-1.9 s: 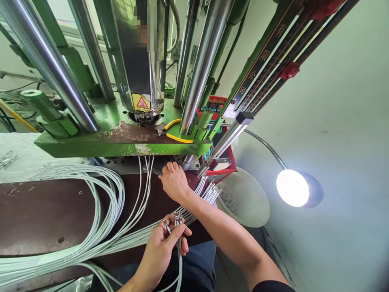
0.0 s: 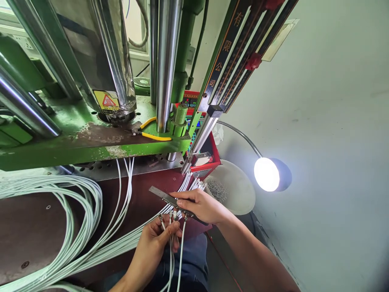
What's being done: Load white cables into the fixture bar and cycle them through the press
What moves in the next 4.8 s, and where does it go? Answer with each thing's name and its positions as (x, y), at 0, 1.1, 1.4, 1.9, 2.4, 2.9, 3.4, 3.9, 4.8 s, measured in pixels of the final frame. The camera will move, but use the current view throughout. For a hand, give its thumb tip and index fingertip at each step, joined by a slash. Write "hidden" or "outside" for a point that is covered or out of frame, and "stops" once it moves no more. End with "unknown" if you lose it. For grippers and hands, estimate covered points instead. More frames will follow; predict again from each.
metal fixture bar: (176, 204) (170, 201) (173, 200) (169, 202) (171, 201) (171, 201) (170, 202) (169, 200) (169, 197)
left hand: (181, 222)/(177, 229) (174, 216)/(174, 221) (166, 215)/(169, 215) (172, 215)/(167, 231) (166, 211)/(167, 211) (167, 209)/(168, 219) (167, 210)/(162, 230) (165, 204)/(161, 224) (185, 245)/(187, 247)

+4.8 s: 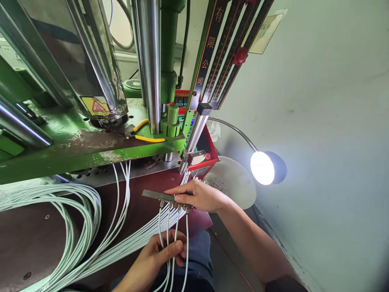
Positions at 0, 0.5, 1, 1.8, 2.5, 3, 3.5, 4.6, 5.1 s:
metal fixture bar: (167, 198) (170, 199) (171, 198) (155, 187) (150, 187) stops
metal fixture bar: hidden hidden hidden hidden hidden hidden (119, 167) (131, 174) (138, 173)
bunch of four white cables: (173, 243) (174, 240) (175, 238) (165, 222) (163, 213) stops
bunch of four white cables: (124, 195) (124, 195) (124, 195) (124, 195) (122, 183) (119, 182) (128, 204) outside hidden
right hand: (175, 202)/(163, 195) (180, 202)/(168, 198) (176, 200)/(165, 197) (160, 191)/(155, 189) (129, 152)/(136, 156) unknown

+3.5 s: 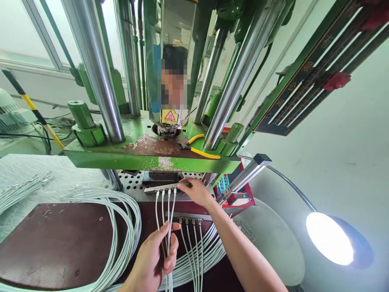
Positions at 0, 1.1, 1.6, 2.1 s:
metal fixture bar: (165, 187) (172, 197) (178, 197) (178, 197)
bunch of four white cables: (166, 227) (30, 216) hidden hidden
left hand: (171, 223)/(179, 225) (65, 208)/(75, 219) (159, 275)/outside (205, 269)/(206, 283)
right hand: (180, 184)/(179, 187) (187, 205)/(188, 205) (196, 213)/(195, 213) (190, 218)/(184, 213)

